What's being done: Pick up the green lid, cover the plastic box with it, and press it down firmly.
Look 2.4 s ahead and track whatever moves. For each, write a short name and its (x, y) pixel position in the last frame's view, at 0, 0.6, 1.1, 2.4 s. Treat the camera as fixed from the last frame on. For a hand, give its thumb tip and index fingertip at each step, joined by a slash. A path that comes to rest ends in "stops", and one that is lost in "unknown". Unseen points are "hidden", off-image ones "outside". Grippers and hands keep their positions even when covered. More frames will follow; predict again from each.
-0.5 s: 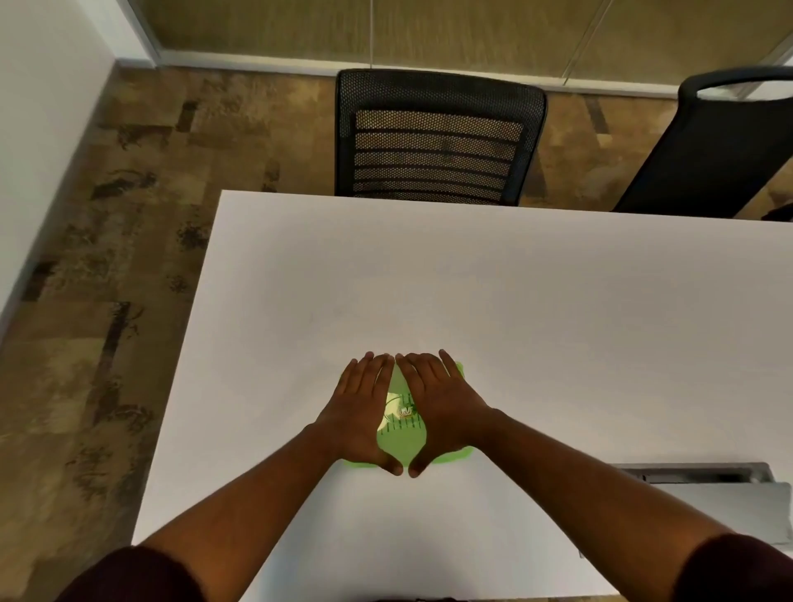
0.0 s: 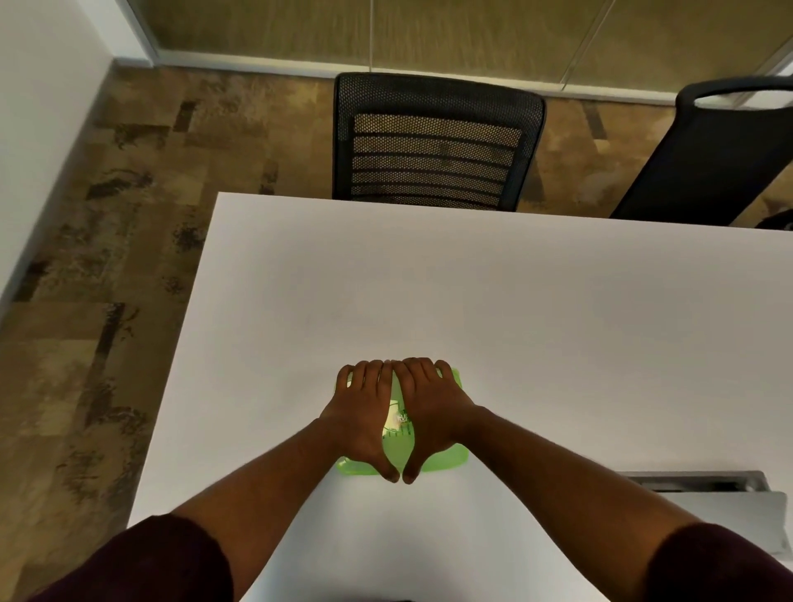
plastic box with green lid: (401, 421) (400, 421) (406, 406) (423, 235)
left hand: (400, 477)/(387, 367) (361, 421)/(319, 379) (344, 406)/(351, 392) (374, 225)/(379, 229)
right hand: (403, 479)/(394, 365) (425, 408)/(450, 371) (460, 401)/(450, 391) (471, 228)/(457, 235)

